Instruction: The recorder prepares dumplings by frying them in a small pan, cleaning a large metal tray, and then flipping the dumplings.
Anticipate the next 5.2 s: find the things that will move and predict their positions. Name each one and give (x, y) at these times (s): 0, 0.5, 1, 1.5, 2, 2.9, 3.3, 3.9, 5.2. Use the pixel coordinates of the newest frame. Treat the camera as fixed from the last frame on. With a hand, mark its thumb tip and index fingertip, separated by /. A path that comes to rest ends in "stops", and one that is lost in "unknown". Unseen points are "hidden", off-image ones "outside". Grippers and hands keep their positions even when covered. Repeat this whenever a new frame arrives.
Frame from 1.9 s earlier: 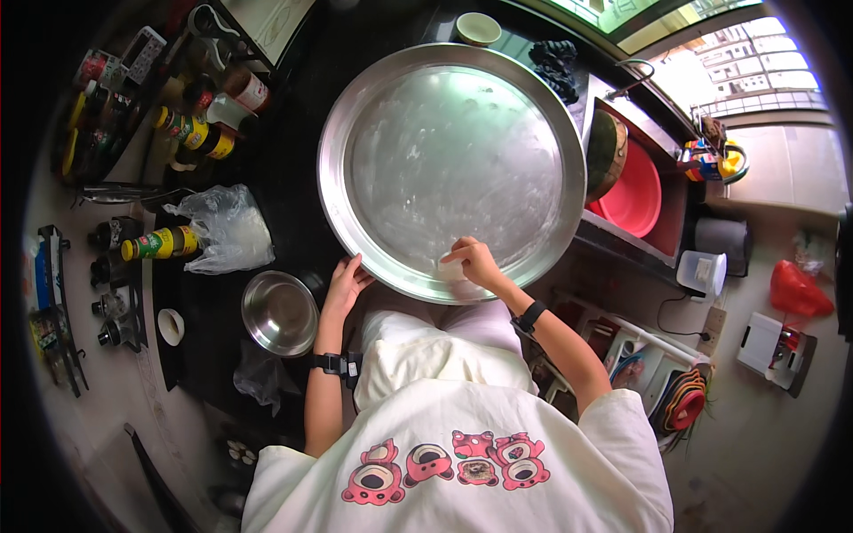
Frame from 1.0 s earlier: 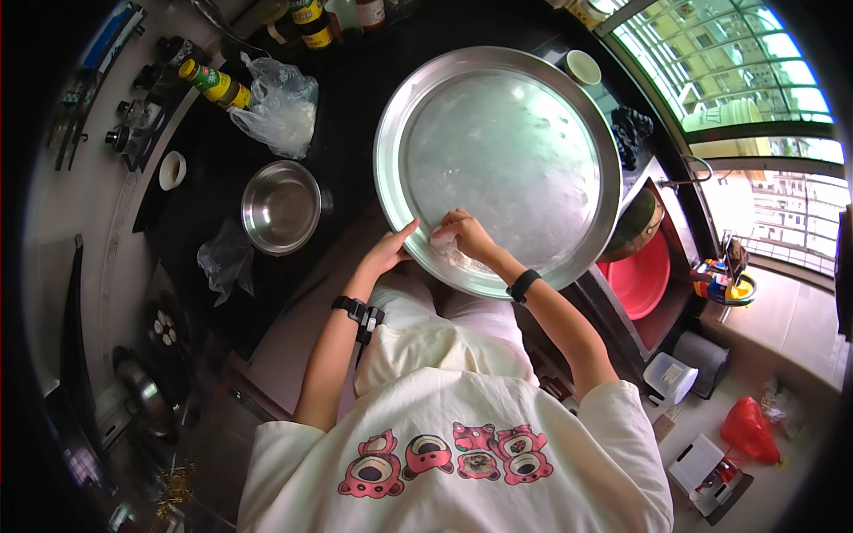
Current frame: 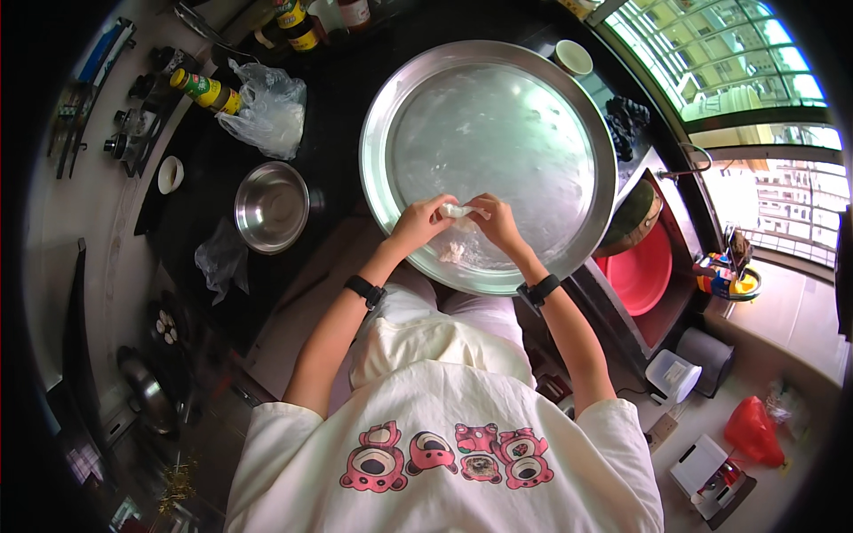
crumpled white tissue: (456, 211) (463, 214) (461, 219) (454, 241) (455, 253) (462, 256) (462, 255) (460, 251) (458, 265)
left hand: (452, 223)/(452, 206) (460, 218)/(457, 208) (449, 220)/(453, 208) (437, 237)/(448, 234) (433, 256)/(447, 247) (448, 257)/(452, 247) (453, 255)/(453, 246) (444, 244)/(452, 243) (425, 260)/(442, 263)
right hand: (470, 215)/(467, 205) (478, 208)/(477, 203) (482, 216)/(475, 210) (475, 244)/(467, 238) (473, 256)/(463, 249) (475, 256)/(469, 247) (469, 255)/(467, 243) (458, 259)/(465, 242) (468, 266)/(457, 253)

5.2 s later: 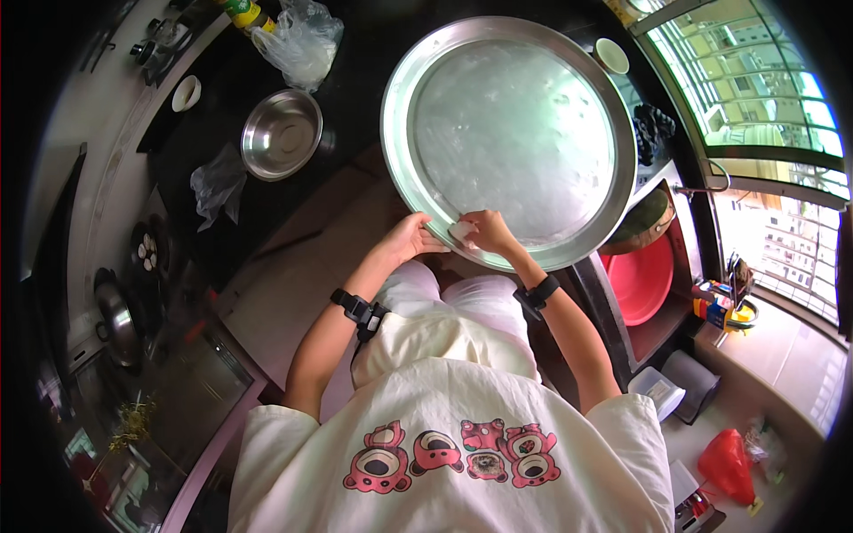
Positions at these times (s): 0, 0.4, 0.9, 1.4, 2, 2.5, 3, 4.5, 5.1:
crumpled white tissue: (461, 231) (475, 214) (511, 198) (571, 235) (498, 438) (386, 469) hidden hidden hidden
left hand: (428, 216)/(446, 224) (428, 221)/(444, 228) (415, 201)/(401, 210) (447, 193)/(440, 198) (438, 325)/(431, 324) (399, 410)/(392, 409) (368, 377)/(364, 375) (369, 189)/(371, 183) (397, 53)/(388, 66)
right hand: (471, 234)/(462, 218) (483, 222)/(474, 208) (514, 202)/(506, 188) (572, 242)/(571, 228) (492, 444)/(503, 429) (385, 472)/(392, 466) (392, 445)/(395, 446) (483, 344)/(486, 338) (561, 257)/(559, 260)

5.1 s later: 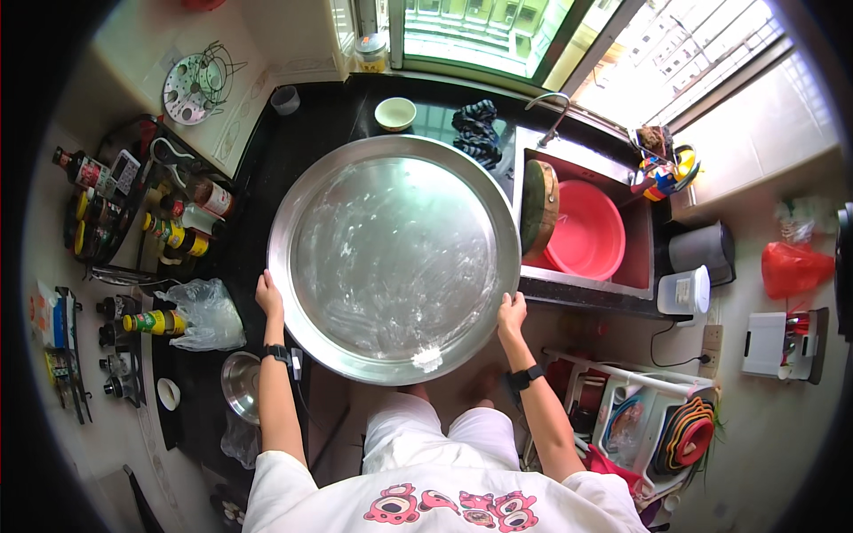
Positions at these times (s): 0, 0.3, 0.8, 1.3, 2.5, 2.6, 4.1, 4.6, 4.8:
large round metal tray: (395, 260) (411, 246) (585, 241) (583, 239) (617, 233) (617, 234) (610, 232) (599, 250) (596, 253)
chrome gooseneck faucet: (666, 171) (666, 171) (666, 171) (666, 171) (670, 167) (674, 168) (682, 169) stops
left hand: (266, 270)/(270, 281) (244, 324)/(257, 323) (455, 296)/(449, 309) (534, 291)/(531, 306) (541, 297)/(535, 315) (539, 298)/(534, 316) (528, 296)/(523, 302) (539, 284)/(532, 297) (534, 285)/(528, 296)
right hand: (505, 293)/(507, 296) (530, 268)/(529, 270) (635, 251)/(633, 257) (622, 246)/(623, 251) (635, 191)/(636, 181) (635, 190)/(636, 182) (631, 178)/(627, 176) (630, 183)/(625, 182) (631, 166)/(632, 177)

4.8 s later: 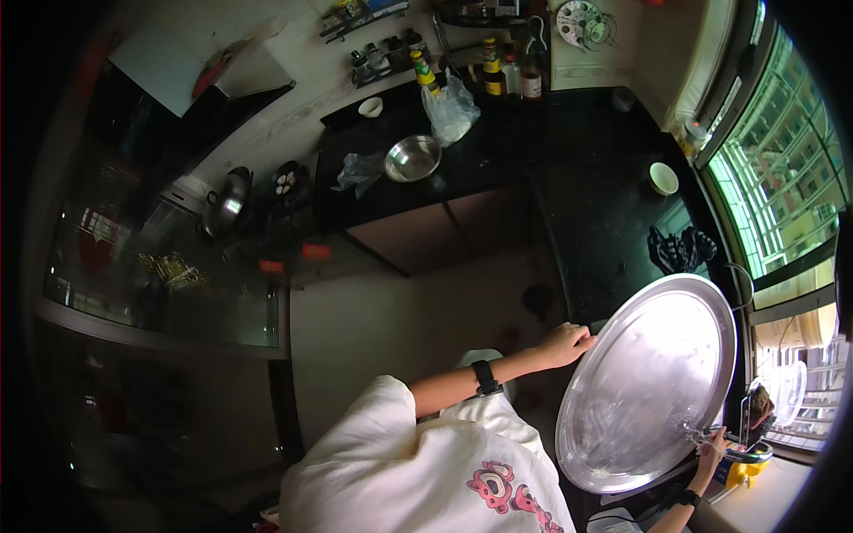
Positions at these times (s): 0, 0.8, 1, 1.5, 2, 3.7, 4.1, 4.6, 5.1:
large round metal tray: (646, 384) (649, 380) (649, 380) (649, 380) (672, 375) stops
left hand: (597, 338)/(584, 342) (584, 318)/(573, 322) (590, 318)/(579, 321) (595, 319)/(587, 319) (618, 319)/(620, 298) stops
right hand: (727, 429)/(717, 436) (711, 433)/(703, 430) (719, 427)/(712, 423) (711, 437)/(708, 430) (660, 426)/(665, 439) (690, 342)/(707, 345) (676, 346)/(695, 342) (671, 431)/(674, 444) (762, 399)/(770, 401)

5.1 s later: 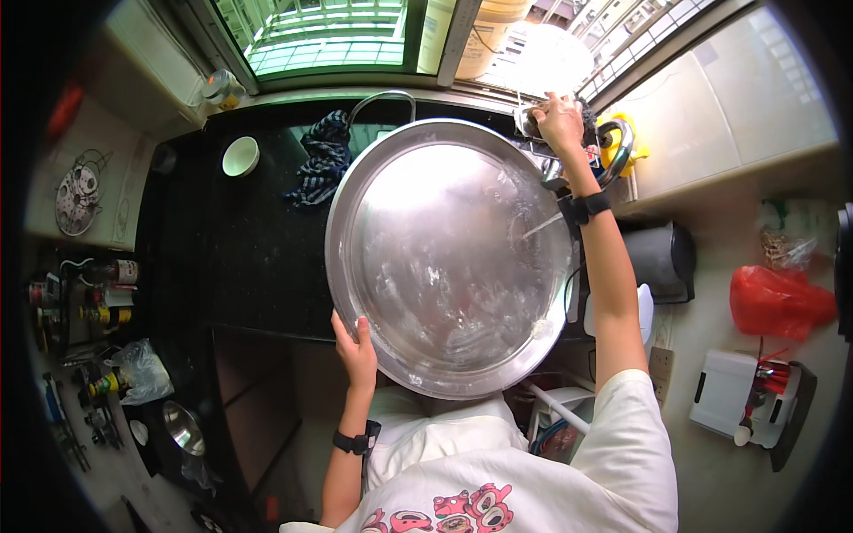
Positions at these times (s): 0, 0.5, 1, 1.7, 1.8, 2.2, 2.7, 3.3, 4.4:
large round metal tray: (449, 259) (447, 261) (445, 266) (441, 259) (431, 261) (440, 260) stops
brown scrubbing rag: (544, 124) (503, 181) (530, 258) (503, 181) (478, 167) (442, 159) (461, 167) (432, 173) (452, 162)
left hand: (362, 319)/(341, 305) (355, 321)/(338, 306) (342, 327)/(330, 312) (347, 325)/(335, 309) (342, 331)/(330, 316) (349, 323)/(338, 308) stops
right hand: (540, 111)/(548, 100) (521, 173)/(518, 162) (540, 254)/(546, 250) (491, 165)/(508, 166) (461, 150)/(486, 150) (419, 144)/(447, 128) (441, 154)/(458, 143) (432, 176)/(431, 166) (450, 163)/(451, 158)

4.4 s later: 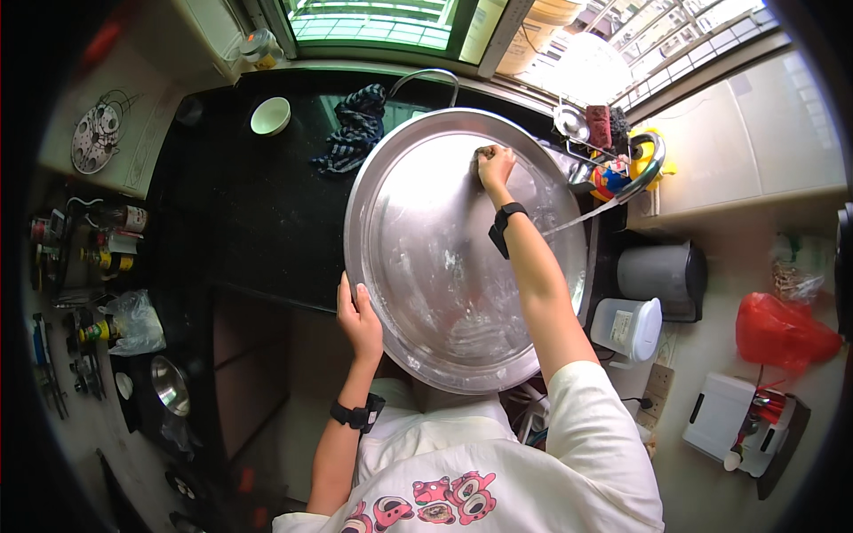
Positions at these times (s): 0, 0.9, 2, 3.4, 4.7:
brown scrubbing rag: (485, 156) (549, 228) (384, 241) (563, 253) (500, 276)
left hand: (362, 292)/(351, 276) (375, 331)/(362, 318) (381, 337)/(368, 319) (352, 237)/(348, 234) (340, 283)/(338, 283)
right hand: (483, 157)/(485, 152) (545, 219)/(557, 211) (375, 255)/(366, 224) (558, 257)/(558, 246) (492, 289)/(486, 271)

